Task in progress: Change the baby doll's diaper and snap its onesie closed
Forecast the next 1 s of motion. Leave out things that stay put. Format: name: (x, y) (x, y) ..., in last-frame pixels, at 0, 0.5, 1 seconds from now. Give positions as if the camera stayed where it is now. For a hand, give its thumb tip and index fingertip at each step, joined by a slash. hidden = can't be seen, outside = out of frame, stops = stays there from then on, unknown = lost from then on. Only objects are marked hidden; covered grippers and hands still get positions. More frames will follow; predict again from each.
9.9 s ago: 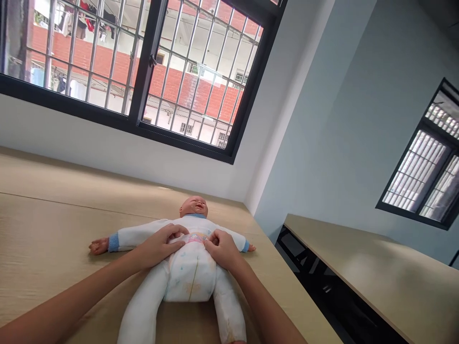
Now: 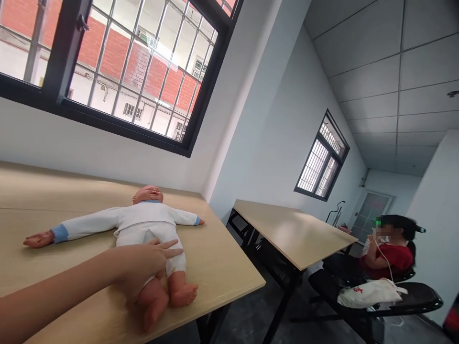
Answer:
left hand: (131, 311)/(151, 294) (152, 294)/(167, 287) unknown

